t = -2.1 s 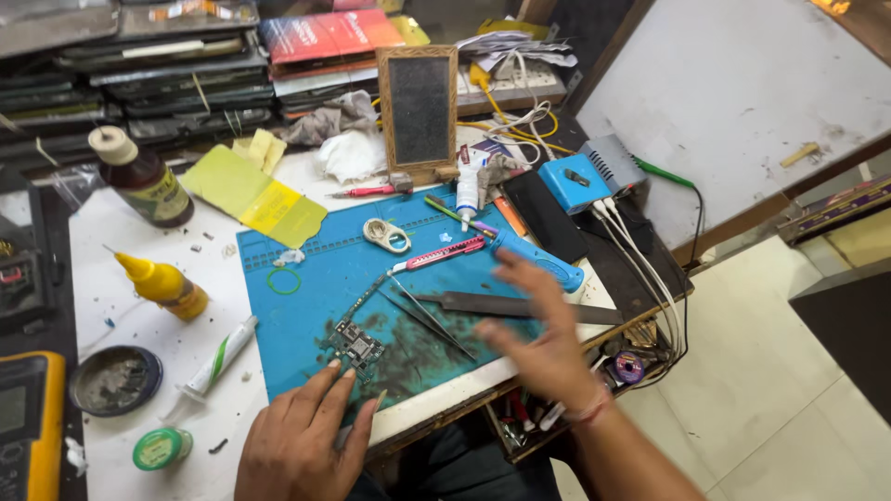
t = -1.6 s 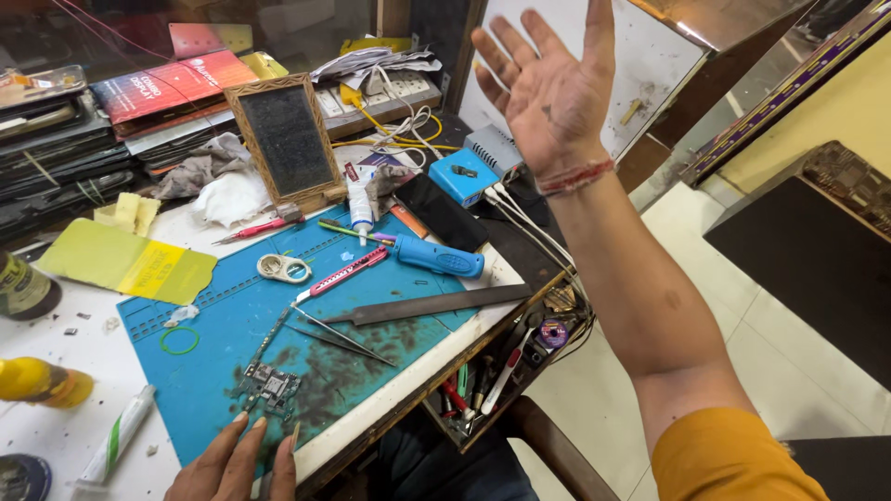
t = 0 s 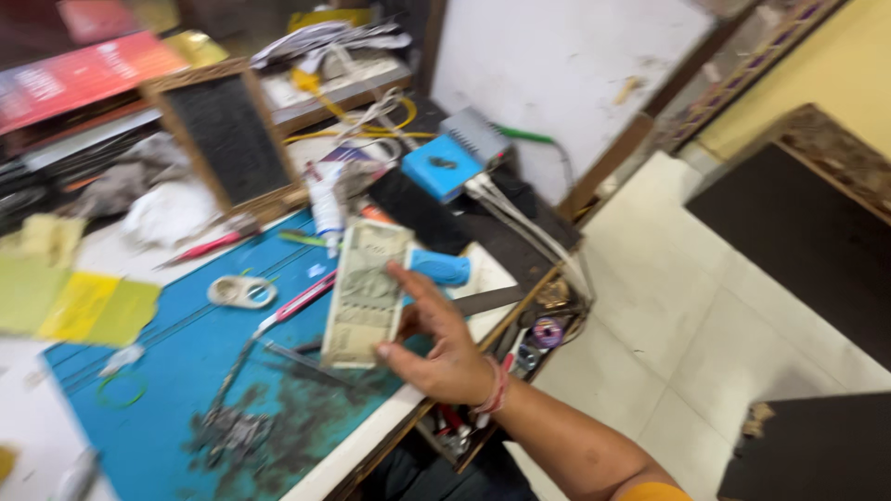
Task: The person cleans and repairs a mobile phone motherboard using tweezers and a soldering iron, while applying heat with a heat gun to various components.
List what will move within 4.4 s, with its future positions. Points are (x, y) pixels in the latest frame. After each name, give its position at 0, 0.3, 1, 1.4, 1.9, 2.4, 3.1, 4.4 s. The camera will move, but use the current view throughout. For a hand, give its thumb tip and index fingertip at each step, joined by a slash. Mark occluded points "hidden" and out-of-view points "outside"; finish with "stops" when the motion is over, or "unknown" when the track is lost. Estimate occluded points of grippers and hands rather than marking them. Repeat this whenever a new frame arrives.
500 rupee banknote: (366, 294) (383, 292) (387, 297) (386, 377) outside outside outside hidden
right hand: (385, 349)/(391, 263) (399, 354)/(410, 262) (402, 345)/(402, 280) (402, 413)/(396, 357) outside/(387, 479) outside outside outside

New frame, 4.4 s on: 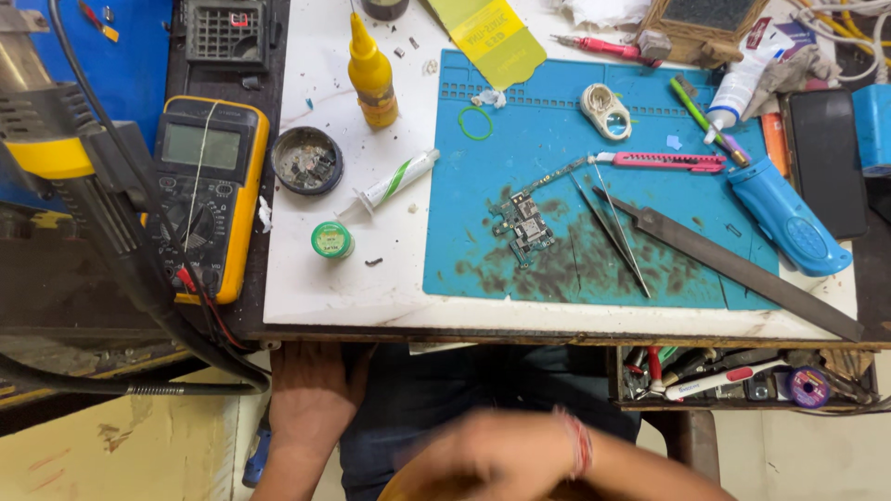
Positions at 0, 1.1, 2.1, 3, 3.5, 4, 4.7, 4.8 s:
metal tweezers: (615, 234) (615, 234) (686, 292) (666, 233) (661, 229) (638, 280) (596, 313) (606, 306)
small phone circuit board: (528, 225) (528, 225) (517, 242) stops
tiny white cotton wad: (593, 159) (593, 159) (593, 159) (593, 159) (590, 173) (548, 230) (517, 253) (519, 250)
left hand: (368, 354)/(333, 335) (441, 406)/(407, 393) (498, 268)/(510, 185) (486, 256)/(497, 227) (485, 256)/(497, 230) (487, 259)/(496, 228) stops
right hand: (444, 490)/(409, 453) (629, 293)/(664, 269) (642, 253)/(671, 231) (616, 198)/(631, 177) (612, 192)/(624, 180) (594, 244)/(597, 228) (548, 280)/(554, 261) (553, 277)/(558, 259)

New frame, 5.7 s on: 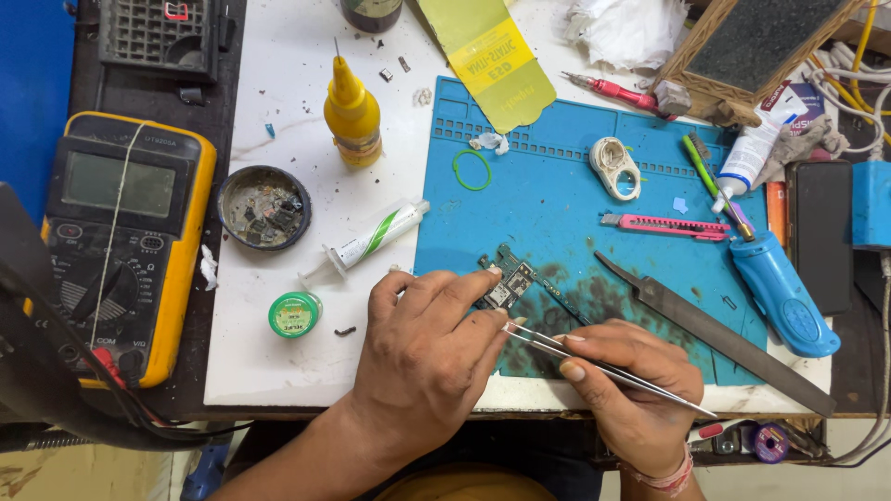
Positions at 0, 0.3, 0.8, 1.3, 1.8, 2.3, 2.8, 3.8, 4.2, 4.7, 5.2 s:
metal tweezers: (610, 370) (609, 371) (596, 369) (581, 387) (576, 389) (581, 384) (580, 387) (591, 379) (597, 386) (577, 396) (575, 396)
tiny white cotton wad: (510, 327) (511, 327) (513, 299) (507, 304) (505, 307) (510, 305) (513, 298) (511, 300) (517, 308) (506, 310) (507, 310)
left hand: (502, 336)/(501, 317) (502, 335)/(499, 319) (518, 348)/(491, 295) (516, 354)/(491, 294) (515, 353)/(491, 294) (516, 351)/(488, 292) (516, 346)/(489, 293) (519, 350)/(491, 293) (520, 354)/(489, 298) (519, 373)/(490, 294) (519, 369)/(490, 293)
right hand: (566, 361)/(573, 339) (563, 362)/(569, 340) (555, 343)/(564, 326) (542, 354)/(550, 337) (541, 359)/(544, 340) (542, 357)/(551, 341) (541, 354)/(549, 336) (544, 343)/(554, 326) (553, 350)/(565, 337) (542, 363)/(545, 345) (538, 365)/(539, 345)

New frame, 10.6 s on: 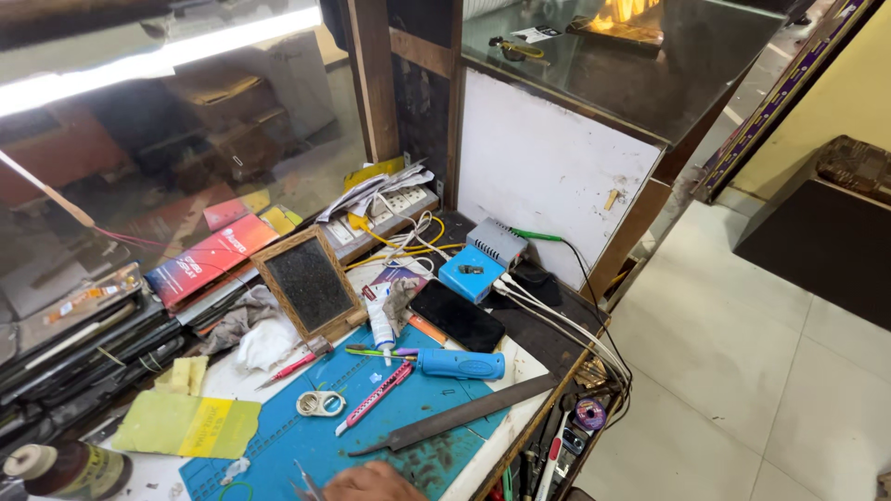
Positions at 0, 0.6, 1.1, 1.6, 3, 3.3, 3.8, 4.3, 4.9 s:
metal tweezers: (309, 483) outside outside outside outside outside outside outside outside

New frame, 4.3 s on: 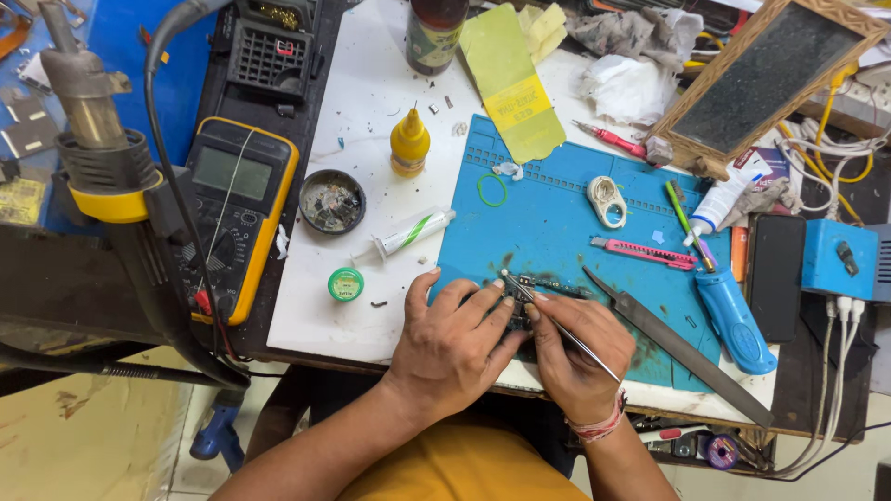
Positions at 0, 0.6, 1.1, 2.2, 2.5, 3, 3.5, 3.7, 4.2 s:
metal tweezers: (562, 328) (580, 332) (608, 344) (635, 348) (643, 339) (659, 334) (658, 338) (658, 338) (615, 372)
yellow needle-tip squeeze bottle: (409, 143) (409, 143) (409, 143) (409, 143) (409, 131) (491, 245) (498, 248) (500, 251) (426, 172)
tiny white cotton wad: (504, 273) (520, 274) (541, 290) (566, 288) (577, 282) (599, 281) (594, 284) (593, 286) (554, 322)
left hand: (517, 339)/(507, 304) (519, 344)/(508, 310) (526, 364)/(517, 313) (478, 281)/(452, 230) (448, 184)/(414, 124) (510, 274)/(514, 262) (522, 275)/(513, 267) (518, 274)/(511, 265) (457, 206)/(446, 154)
right hand: (534, 309)/(539, 298) (552, 308)/(560, 299) (589, 328)/(595, 317) (613, 329)/(623, 317) (622, 326)/(630, 314) (650, 325)/(652, 310) (646, 328)/(648, 313) (644, 329)/(646, 315) (589, 352)/(598, 341)

